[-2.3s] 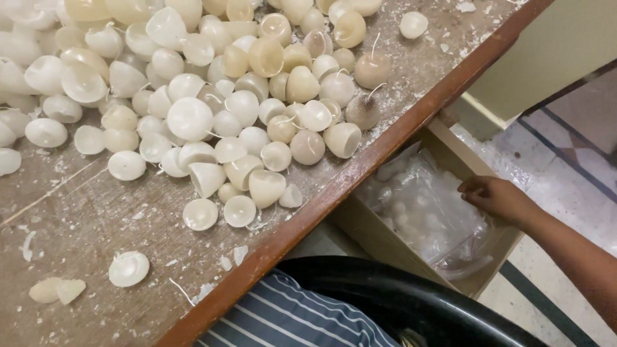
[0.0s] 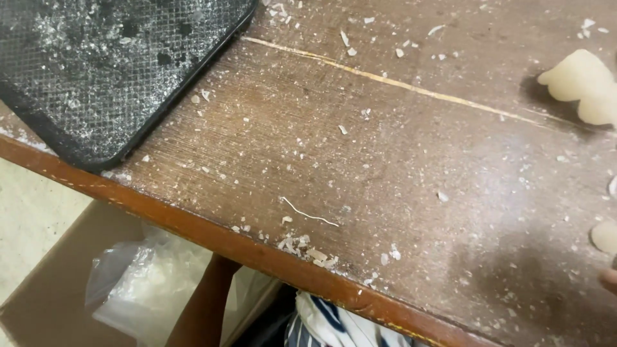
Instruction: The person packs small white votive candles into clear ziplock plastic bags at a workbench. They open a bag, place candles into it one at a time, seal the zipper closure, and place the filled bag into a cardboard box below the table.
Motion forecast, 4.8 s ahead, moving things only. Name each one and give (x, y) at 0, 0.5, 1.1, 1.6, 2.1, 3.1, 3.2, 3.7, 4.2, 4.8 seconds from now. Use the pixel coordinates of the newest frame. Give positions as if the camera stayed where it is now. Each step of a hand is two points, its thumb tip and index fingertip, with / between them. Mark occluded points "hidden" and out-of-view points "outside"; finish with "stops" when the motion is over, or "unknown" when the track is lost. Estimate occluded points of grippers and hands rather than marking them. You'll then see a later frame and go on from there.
clear ziplock bag: hidden hidden outside (468, 245) (476, 206) (438, 200) (446, 197) (470, 193) (458, 187) (458, 176)
left hand: (235, 229)/(231, 220) (212, 223)/(208, 218) (270, 278)/(262, 256) (597, 185)/(597, 169) (399, 218)/(433, 172) (356, 215)/(362, 145) (358, 212)/(367, 141) (376, 213)/(416, 122) (363, 231)/(381, 114) (343, 180)/(388, 65)

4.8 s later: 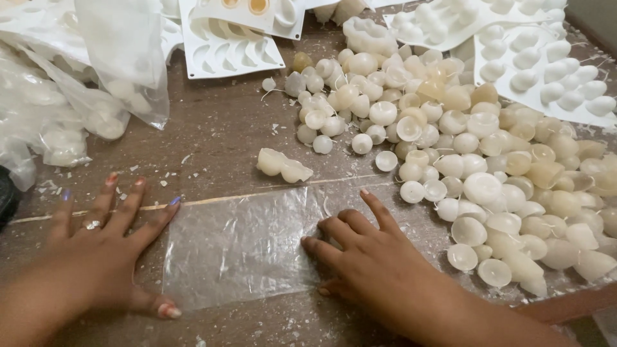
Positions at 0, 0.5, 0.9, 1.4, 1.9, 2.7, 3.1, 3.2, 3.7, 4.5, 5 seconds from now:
clear ziplock bag: (241, 247) (246, 244) (246, 243) (248, 241) (250, 252) (266, 233) (264, 232) (262, 231) (267, 232) (257, 224) (249, 220)
rounded white candle: (482, 189) (482, 189) (482, 189) (482, 189) (482, 189) (479, 185) (478, 183) (476, 182) (405, 202) (309, 238) (288, 234)
left hand: (157, 293)/(165, 185) (307, 258)/(302, 229) (302, 263)/(301, 231) (300, 274)/(291, 249) (305, 277)/(290, 251) (307, 271)/(290, 243) (308, 274)/(292, 245) (308, 275)/(290, 246) (309, 278)/(292, 249) (309, 264)/(297, 237) (306, 258)/(296, 237)
right hand: (321, 290)/(302, 238) (330, 294)/(318, 239) (338, 287)/(325, 240) (336, 284)/(332, 238) (335, 284)/(328, 239) (432, 242)/(418, 218) (472, 194)/(485, 169) (467, 192)/(481, 165) (430, 201)/(415, 187) (323, 250)/(314, 230) (312, 254)/(312, 237)

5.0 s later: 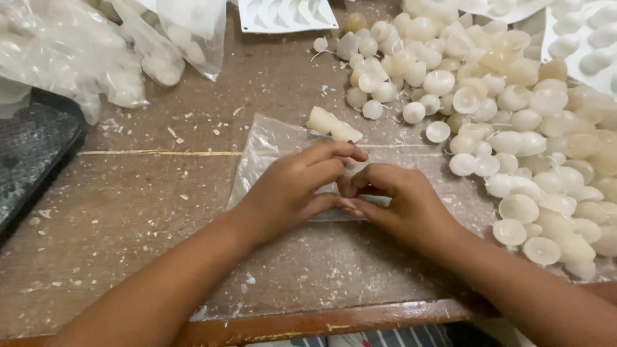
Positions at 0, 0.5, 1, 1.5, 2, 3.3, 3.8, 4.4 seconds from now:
clear ziplock bag: (294, 169) (298, 171) (296, 173) (306, 177) (304, 176) (297, 182) (302, 176) (296, 171)
rounded white candle: (335, 185) (316, 180) (294, 173) stops
conical white candle: (550, 99) (550, 99) (550, 99) (557, 102) (497, 117) (305, 198) hidden hidden
left hand: (349, 209)/(342, 188) (351, 212)/(343, 191) (352, 221)/(349, 199) (347, 216)/(343, 201) (332, 208)/(330, 203) (302, 134)/(305, 126) (338, 214)/(346, 178) (329, 202)/(339, 175)
right hand: (351, 209)/(353, 193) (353, 227)/(341, 209) (369, 222)/(356, 209) (537, 104)/(544, 85) (496, 144)/(478, 129) (356, 208)/(332, 190) (386, 199)/(364, 188) (526, 102)/(511, 87)

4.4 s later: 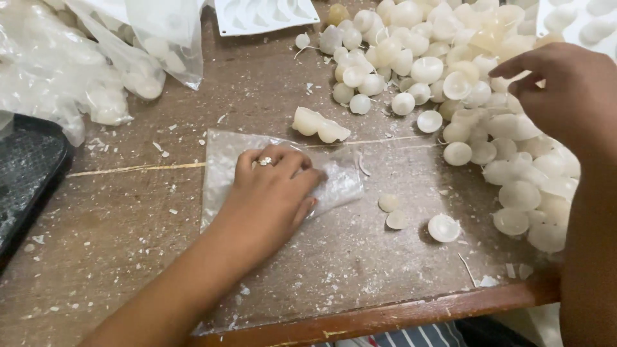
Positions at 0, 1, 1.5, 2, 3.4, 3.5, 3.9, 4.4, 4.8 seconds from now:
clear ziplock bag: (280, 178) (290, 182) (285, 182) (287, 182) (278, 192) (281, 195) (280, 197) (283, 198) (324, 169)
rounded white candle: (257, 189) (257, 189) (257, 189) (257, 189) (257, 189) (257, 189) (257, 189) (257, 189) (304, 191)
small white votive candle: hidden (482, 94) (476, 94) (351, 170) (298, 173) (298, 173) (298, 173) (298, 173) (302, 185)
left hand: (317, 207)/(325, 179) (335, 202)/(348, 172) (325, 199)/(335, 191) (328, 194)/(328, 188) (351, 248)/(351, 205) (351, 253)/(357, 212) (339, 232)/(338, 211) (333, 231)/(331, 225) (301, 170)/(293, 162)
right hand: (513, 86)/(496, 72) (460, 108)/(491, 91) (471, 105)/(489, 83) (369, 168)/(366, 152) (358, 181)/(360, 172) (358, 180)/(361, 172) (355, 178)/(361, 170) (360, 169)/(366, 164) (373, 150)/(363, 133)

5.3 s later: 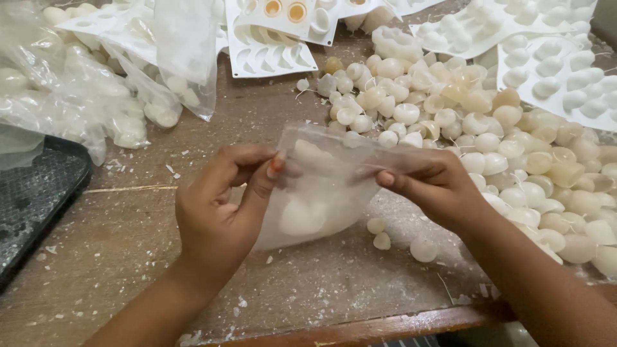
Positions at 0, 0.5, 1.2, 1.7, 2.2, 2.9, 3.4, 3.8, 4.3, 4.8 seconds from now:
clear ziplock bag: (318, 188) (335, 180) (316, 181) (310, 260) (310, 262) (315, 256) (315, 257) (317, 258) (308, 248) (312, 252)
rounded white candle: (301, 218) (338, 225) (325, 215) (318, 209) (320, 218) stops
small white votive candle: (306, 209) (312, 226) (297, 220) (283, 214) (294, 255) stops
left hand: (280, 170)/(280, 159) (269, 163)/(270, 157) (263, 176)/(265, 172) (272, 321)/(270, 316) outside/(282, 328) (283, 296)/(267, 284) (315, 337)/(300, 301) (312, 328)/(299, 300) (318, 332)/(314, 302) (292, 301)/(292, 286)
right hand: (379, 190)/(363, 180) (392, 160)/(386, 166) (384, 167)/(373, 169) (375, 293)/(371, 288) (367, 283)/(364, 280) (357, 269)/(378, 263) (356, 271)/(382, 263) (354, 280)/(362, 263) (346, 310)/(341, 298) (361, 283)/(349, 272)

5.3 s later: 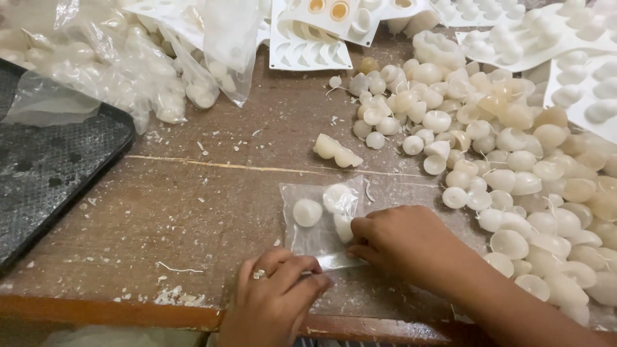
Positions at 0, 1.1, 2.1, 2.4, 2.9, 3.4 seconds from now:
clear ziplock bag: (323, 224) (351, 190) (347, 208) (344, 204) (349, 215) (351, 220)
rounded white candle: (338, 199) hidden (360, 215) (354, 215) (361, 222) (363, 226)
small white votive candle: (307, 212) hidden (325, 218) (320, 217) (334, 224) (337, 227)
left hand: (320, 285)/(317, 270) (339, 218)/(343, 208) (333, 192)/(312, 178) (323, 182)/(300, 169) (349, 203)/(340, 185) (355, 213)/(341, 197)
right hand: (355, 253)/(366, 240) (364, 227)/(364, 210) (381, 199)/(399, 191) (396, 193)/(416, 184) (361, 212)/(363, 193) (365, 213)/(366, 201)

